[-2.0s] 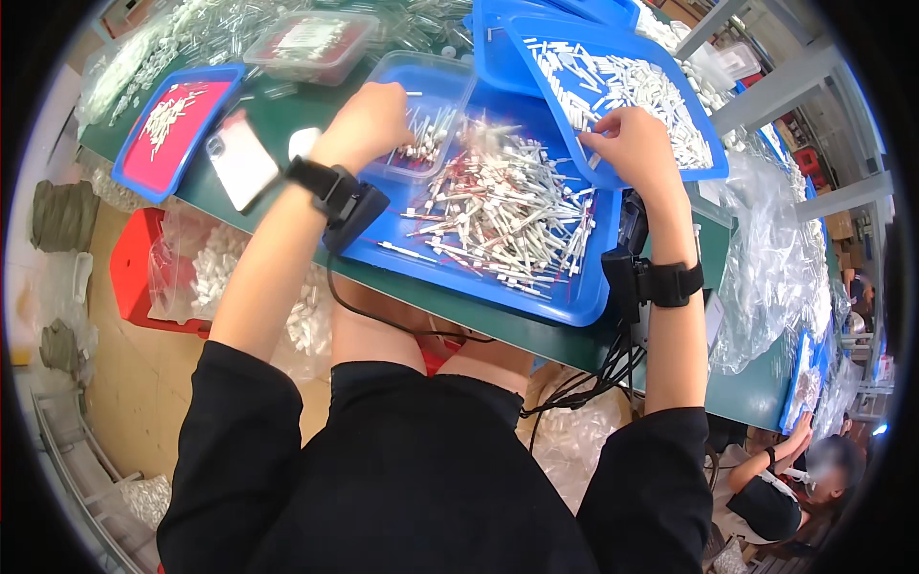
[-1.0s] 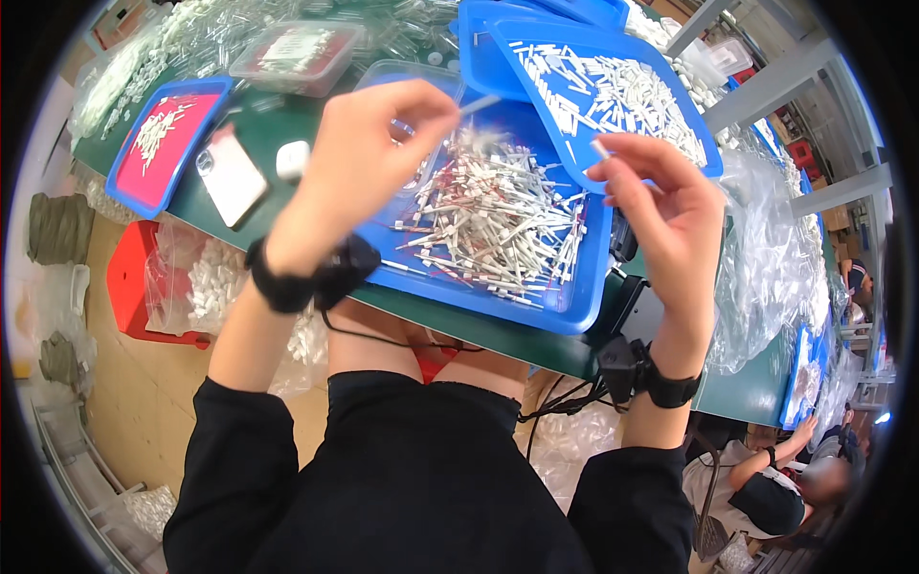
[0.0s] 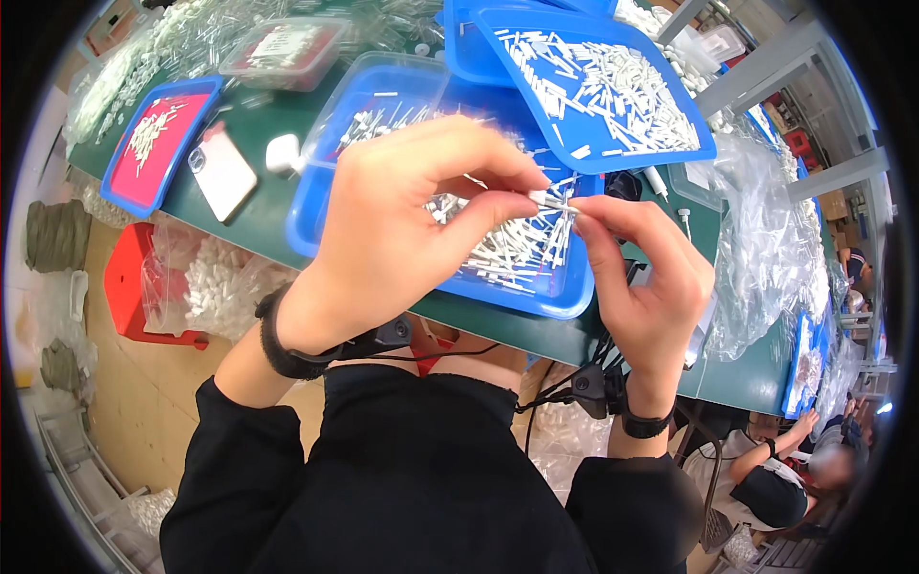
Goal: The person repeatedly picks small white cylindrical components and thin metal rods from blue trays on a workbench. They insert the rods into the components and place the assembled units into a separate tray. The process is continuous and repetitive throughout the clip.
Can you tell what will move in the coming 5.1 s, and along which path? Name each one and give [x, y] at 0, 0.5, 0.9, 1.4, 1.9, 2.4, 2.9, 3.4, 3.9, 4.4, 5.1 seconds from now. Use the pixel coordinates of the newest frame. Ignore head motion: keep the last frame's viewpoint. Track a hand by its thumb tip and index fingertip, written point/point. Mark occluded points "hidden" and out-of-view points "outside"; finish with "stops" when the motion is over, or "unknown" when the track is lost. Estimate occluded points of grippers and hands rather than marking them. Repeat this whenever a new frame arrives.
thin metal rod with white end: [551, 202] [545, 235] hidden hidden hidden hidden hidden hidden hidden hidden hidden
small white cylindrical sleeve: [577, 211] [560, 237] hidden hidden hidden hidden hidden hidden hidden hidden hidden
thin metal rod with white end: hidden hidden hidden hidden [383, 74] [518, 138] [561, 209] [546, 264] hidden hidden hidden
small white cylindrical sleeve: hidden hidden hidden hidden [601, 96] [589, 157] [621, 202] [567, 264] hidden hidden hidden
left hand: [505, 201]/[530, 170] [499, 225]/[525, 215] [467, 160]/[475, 145] [396, 148]/[380, 139] [372, 108]/[369, 93] [461, 175]/[503, 158] [495, 224]/[524, 202] [493, 274]/[521, 250] [475, 236]/[490, 214] [389, 132]/[390, 124] [372, 112]/[372, 103]
right hand: [587, 218]/[589, 206] [556, 242]/[568, 230] [550, 155]/[576, 122] [572, 124]/[569, 114] [607, 105]/[603, 89] [594, 172]/[582, 150] [615, 218]/[610, 189] [568, 272]/[584, 257] [546, 246]/[563, 161] [580, 135]/[588, 129] [603, 104]/[603, 88]

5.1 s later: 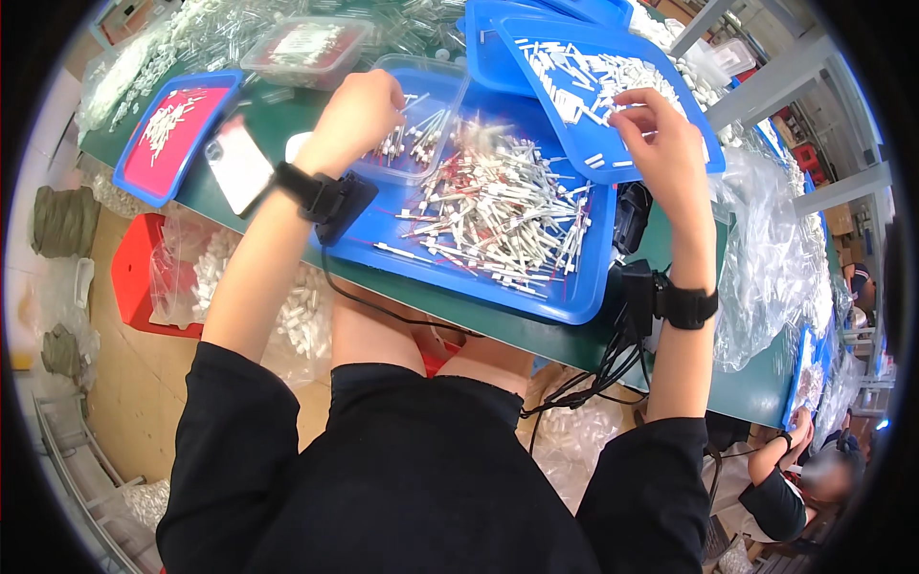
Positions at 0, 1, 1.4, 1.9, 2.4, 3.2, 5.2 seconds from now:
thin metal rod with white end: [411, 103] [565, 213] [553, 241] hidden hidden hidden hidden
small white cylindrical sleeve: [616, 109] [590, 217] [569, 247] hidden hidden hidden hidden
thin metal rod with white end: hidden hidden hidden hidden hidden [447, 99] [537, 212]
left hand: [394, 114]/[393, 106] [529, 208]/[565, 188] [523, 232]/[547, 219] [437, 125]/[440, 116] [417, 122]/[403, 117] [416, 88]/[426, 88] [513, 196]/[528, 192]
right hand: [620, 117]/[620, 101] [598, 225]/[605, 214] [569, 254]/[581, 237] [616, 150]/[628, 125] [595, 152]/[590, 141] [591, 126]/[591, 117] [554, 221]/[557, 204]

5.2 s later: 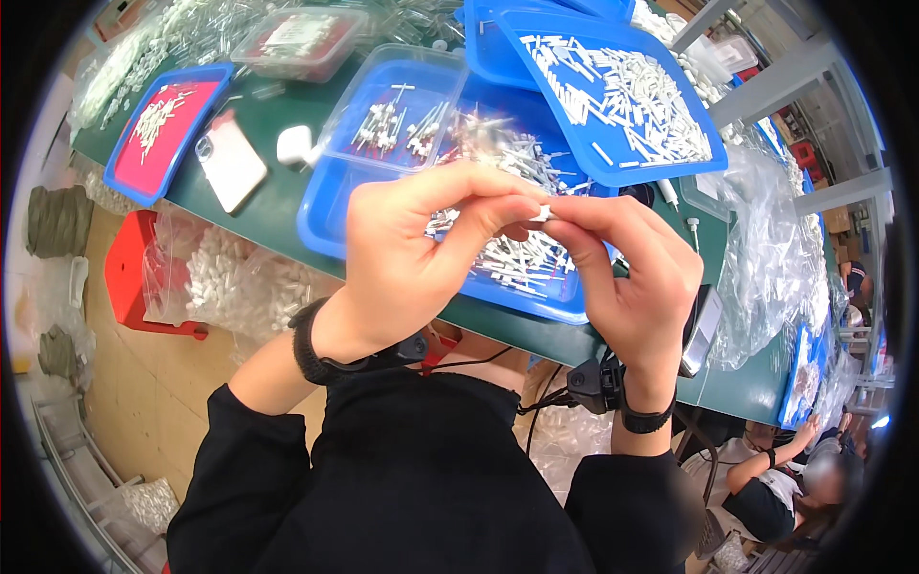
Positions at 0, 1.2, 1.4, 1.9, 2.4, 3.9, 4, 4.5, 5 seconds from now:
thin metal rod with white end: hidden hidden hidden [531, 129] [588, 204] [543, 230] [544, 234] hidden hidden
small white cylindrical sleeve: hidden [614, 101] [622, 113] [609, 156] [616, 211] [556, 233] [558, 235] hidden hidden
left hand: [516, 196]/[531, 191] [407, 123]/[401, 120] [403, 120]/[403, 109] [496, 140]/[516, 118] [518, 193]/[566, 182] [500, 216]/[525, 212] [501, 216]/[524, 213] [404, 108]/[402, 96] [407, 126]/[401, 114]
right hand: [558, 221]/[561, 205] [615, 109]/[621, 103] [625, 120]/[631, 109] [616, 171]/[605, 146] [616, 223]/[607, 191] [563, 239]/[567, 220] [548, 243]/[551, 204] [602, 122]/[603, 108] [629, 101]/[632, 97]

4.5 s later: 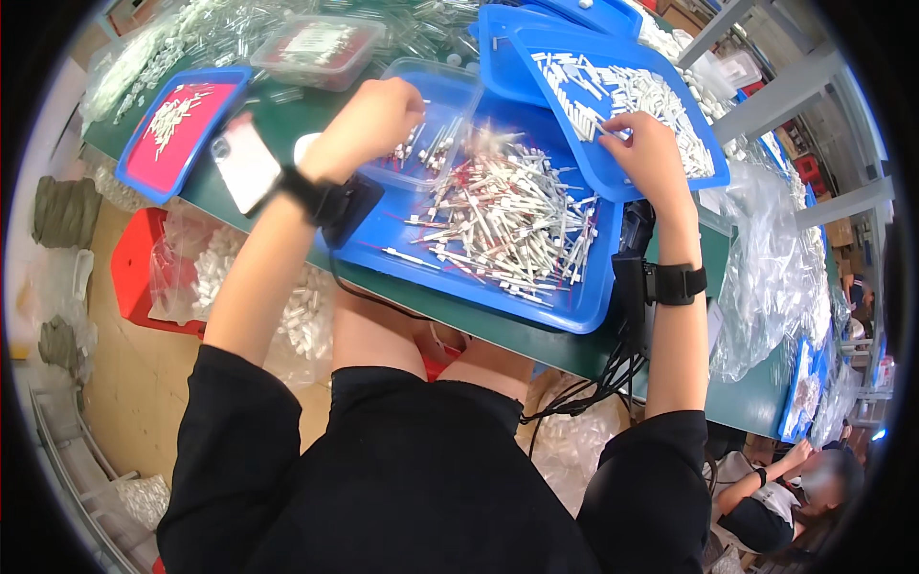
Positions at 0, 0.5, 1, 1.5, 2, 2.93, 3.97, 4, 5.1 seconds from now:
thin metal rod with white end: hidden hidden [566, 152] [592, 208] [595, 218] hidden hidden hidden hidden
small white cylindrical sleeve: hidden [631, 110] [610, 178] [624, 219] [618, 225] hidden hidden hidden hidden
thin metal rod with white end: hidden hidden hidden hidden hidden hidden [456, 70] [470, 73] [565, 189]
left hand: [419, 120]/[417, 108] [421, 137]/[414, 126] [511, 152]/[538, 137] [514, 199]/[564, 186] [518, 213]/[576, 200] [534, 213]/[548, 197] [445, 85]/[441, 69] [456, 82]/[454, 63] [539, 187]/[556, 169]
right hand: [608, 138]/[610, 125] [635, 119]/[638, 115] [621, 195]/[608, 172] [632, 231]/[624, 208] [622, 238]/[616, 215] [564, 238]/[580, 194] [643, 124]/[639, 109] [642, 133]/[640, 115] [616, 216]/[617, 207]

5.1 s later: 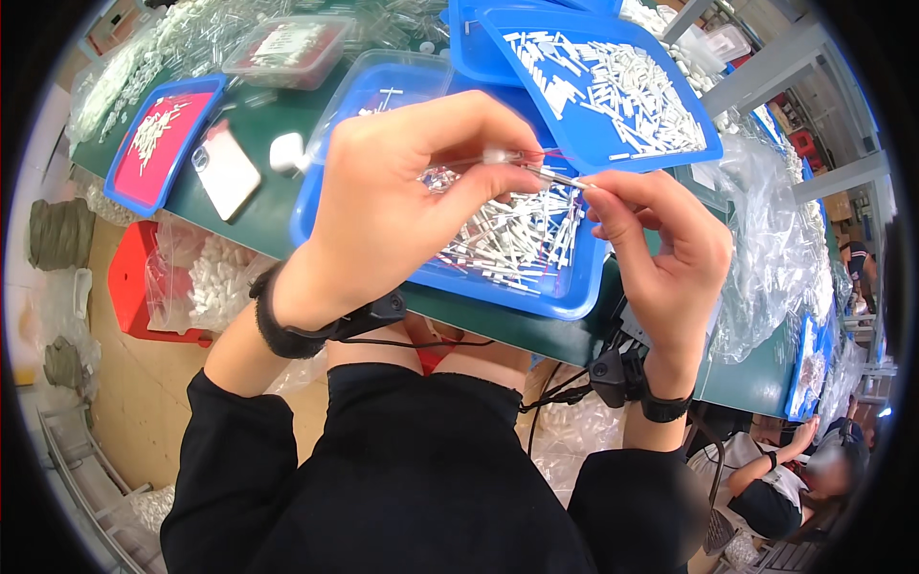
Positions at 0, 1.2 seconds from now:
small white cylindrical sleeve: [583, 185] [562, 188]
left hand: [506, 168]/[521, 148] [481, 154]/[486, 148]
right hand: [595, 194]/[595, 185] [559, 204]/[564, 184]

